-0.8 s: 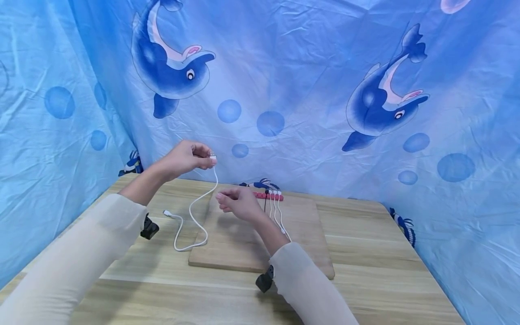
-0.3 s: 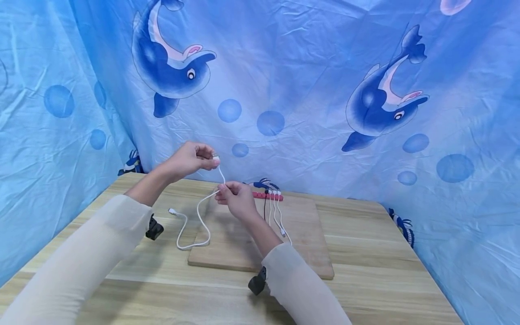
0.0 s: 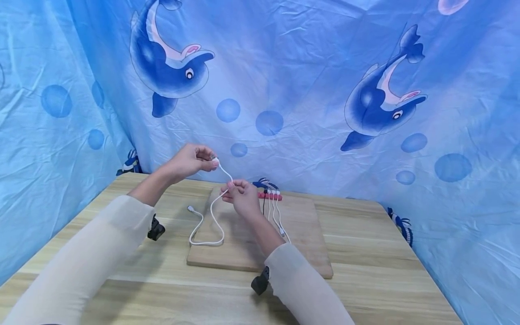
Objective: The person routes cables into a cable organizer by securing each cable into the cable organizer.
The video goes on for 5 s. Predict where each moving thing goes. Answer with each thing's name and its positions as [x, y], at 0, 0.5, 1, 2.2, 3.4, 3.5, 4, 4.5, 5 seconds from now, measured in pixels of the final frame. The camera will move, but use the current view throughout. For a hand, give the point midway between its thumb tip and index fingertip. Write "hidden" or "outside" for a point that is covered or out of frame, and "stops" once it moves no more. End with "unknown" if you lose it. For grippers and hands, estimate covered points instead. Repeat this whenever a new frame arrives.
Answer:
white USB cable: [214, 218] [240, 227] [246, 234] [269, 237] [272, 235] stops
left hand: [211, 163] [224, 165] [242, 171] [255, 184] stops
right hand: [221, 184] [233, 190] [245, 198] [254, 213] [257, 214] stops

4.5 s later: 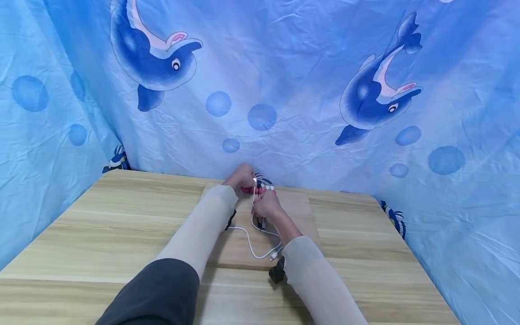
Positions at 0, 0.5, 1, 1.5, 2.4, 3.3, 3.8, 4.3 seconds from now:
right hand: [250, 212] [252, 211] [253, 209] [253, 209] [249, 210] [249, 209] [249, 208] [255, 201]

